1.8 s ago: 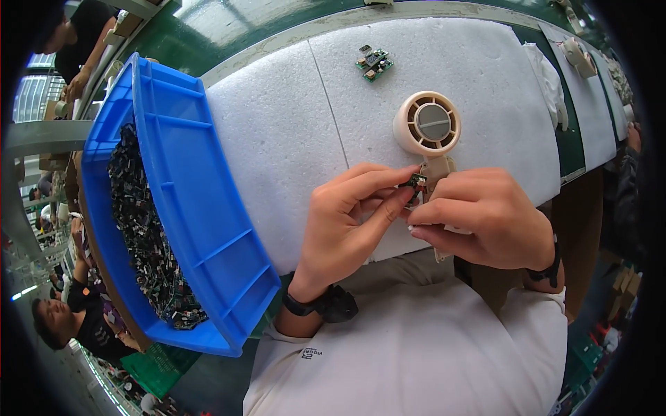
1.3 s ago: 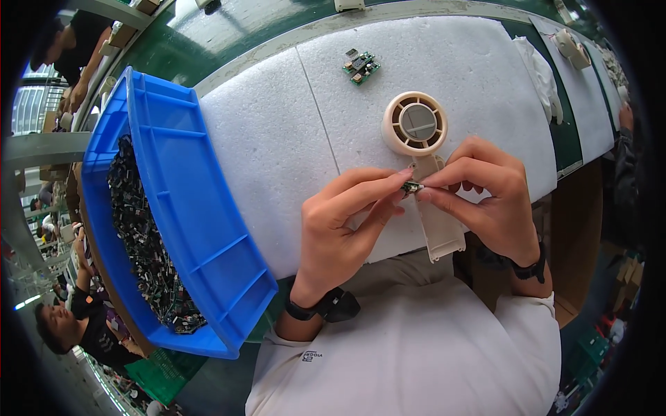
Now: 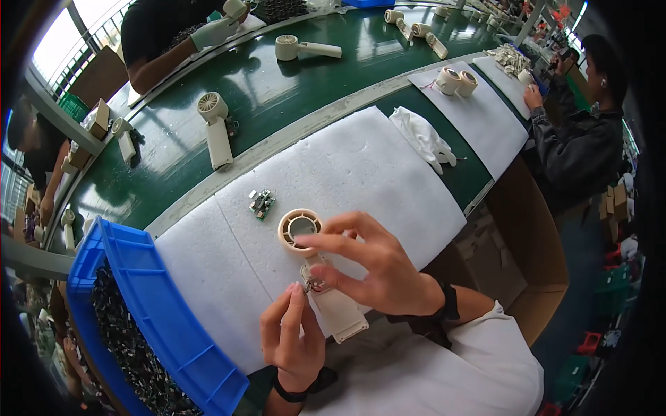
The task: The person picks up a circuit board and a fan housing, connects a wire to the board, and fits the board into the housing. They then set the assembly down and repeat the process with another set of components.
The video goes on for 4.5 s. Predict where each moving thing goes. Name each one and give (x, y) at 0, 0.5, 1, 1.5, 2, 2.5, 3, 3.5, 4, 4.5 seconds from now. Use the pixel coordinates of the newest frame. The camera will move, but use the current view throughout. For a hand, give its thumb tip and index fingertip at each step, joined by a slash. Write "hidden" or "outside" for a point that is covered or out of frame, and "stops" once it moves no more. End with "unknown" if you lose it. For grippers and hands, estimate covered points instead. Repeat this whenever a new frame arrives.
cream handheld fan housing: (315, 265) (294, 86) (227, 103) stops
small green circuit board: (313, 284) (279, 79) (219, 92) (219, 92) (219, 92) (219, 92) (219, 92) (219, 92) (219, 92) hidden
cream handheld fan housing: (302, 48) (302, 48) (281, 55) (286, 50) (200, 52) (208, 217) (231, 260) stops
small green circuit board: (259, 206) (259, 206) (259, 206) (272, 214) (231, 226) (241, 266) (234, 292) (228, 289) (235, 290) (220, 290)
left hand: (302, 304)/(297, 288) (323, 266)/(291, 227) (288, 239)/(268, 215) (269, 228)/(255, 209) (230, 231)/(221, 219) (246, 278)/(235, 265) (244, 294)/(229, 289) (239, 297)/(217, 292) (244, 300)/(228, 300) (231, 294)/(212, 286)
right hand: (315, 277)/(302, 248) (298, 83)/(299, 69) (295, 67)/(303, 49) (292, 56)/(293, 66) (239, 53)/(235, 69) (246, 176)/(268, 184) (272, 248)/(281, 233) (245, 270)/(230, 270) (234, 272)/(224, 271) (239, 272)/(230, 274)

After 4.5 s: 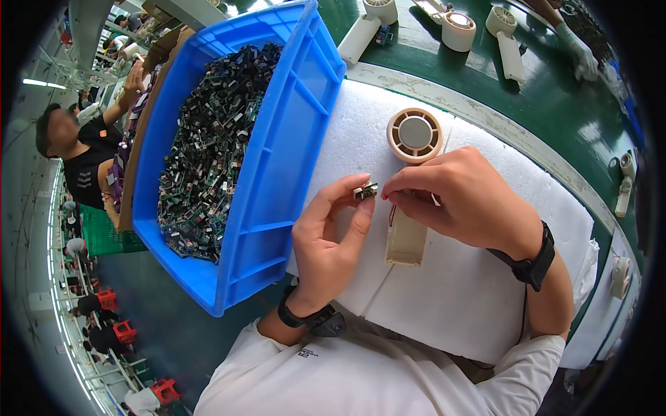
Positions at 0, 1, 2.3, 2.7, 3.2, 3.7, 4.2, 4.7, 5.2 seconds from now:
right hand: (404, 203)/(395, 193) (401, 206)/(397, 196) (396, 205)/(391, 196) (401, 243)/(382, 238) (403, 228)/(381, 221) (398, 244)/(378, 240) (395, 211)/(391, 203) (393, 202)/(392, 192) (387, 203)/(390, 191)

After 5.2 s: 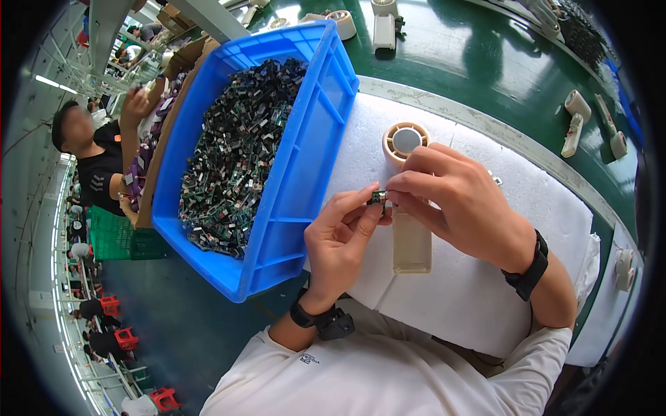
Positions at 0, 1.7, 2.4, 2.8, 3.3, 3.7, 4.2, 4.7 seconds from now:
cream handheld fan housing: (409, 182) (409, 182) (409, 182) (409, 182) (433, 187) (525, 72) (486, 65) (486, 65)
small green circuit board: (378, 198) (380, 211) (388, 195) (393, 192) (405, 201) (529, 48) (467, 47) (467, 47)
cream handheld fan housing: (614, 135) (614, 135) (614, 135) (614, 135) (614, 135) (614, 135) (573, 94) (579, 68)
small green circuit board: (496, 180) (496, 180) (496, 180) (496, 180) (496, 180) (496, 180) (491, 189) (484, 219)
left hand: (377, 213)/(377, 186) (373, 218)/(380, 200) (381, 211)/(382, 187) (387, 211)/(389, 185) (398, 215)/(400, 192) (461, 238)/(475, 182) (482, 216)/(500, 186) (462, 225)/(483, 207)
right hand: (401, 201)/(402, 190) (403, 217)/(396, 205) (399, 207)/(400, 200) (401, 206)/(403, 196) (421, 175)/(403, 124) (523, 65)/(525, 59) (573, 85)/(589, 85) (584, 71)/(580, 69)

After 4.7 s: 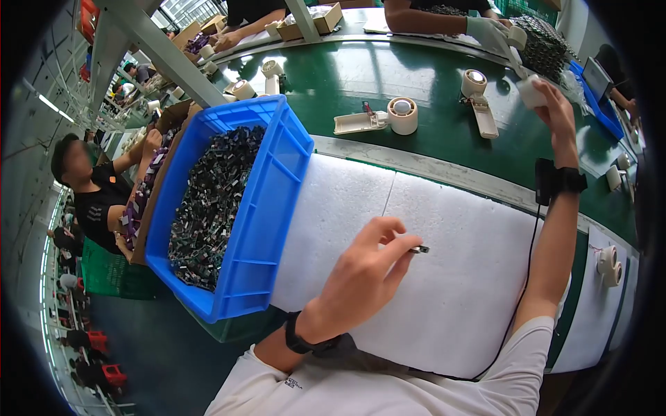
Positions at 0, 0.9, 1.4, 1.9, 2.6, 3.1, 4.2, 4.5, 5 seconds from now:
cream handheld fan housing: (527, 83) (379, 234) (379, 234) (346, 226) (346, 232) stops
small green circuit board: (419, 250) (345, 285) (340, 285) (338, 278) (326, 252) (327, 254) (328, 252) (327, 250) (335, 253)
left hand: (402, 257)/(419, 240) (351, 290)/(347, 273) (351, 292)/(347, 270) (350, 290)/(338, 266) (326, 265)/(322, 240) (325, 267)/(323, 244) (326, 267)/(328, 250) stops
right hand: (531, 84)/(530, 83) (397, 260)/(379, 236) (370, 250)/(367, 243) (348, 254)/(345, 246) (348, 252)/(341, 246) (348, 256)/(340, 249) (345, 253)/(338, 247) (344, 252)/(339, 243) (379, 273)/(378, 262)

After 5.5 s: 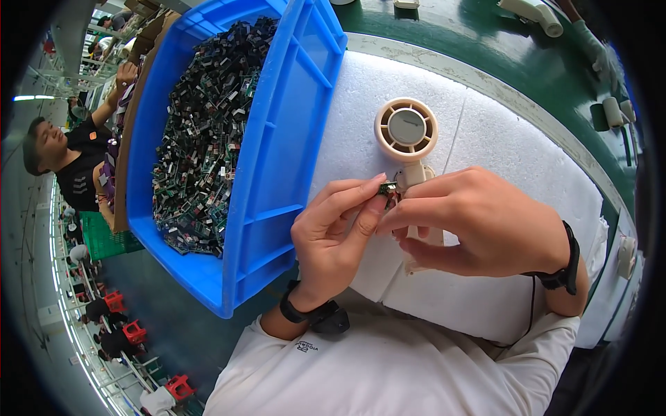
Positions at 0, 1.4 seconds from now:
small green circuit board: (388, 190) (375, 186)
right hand: (415, 246)/(400, 232) (406, 189)/(405, 184)

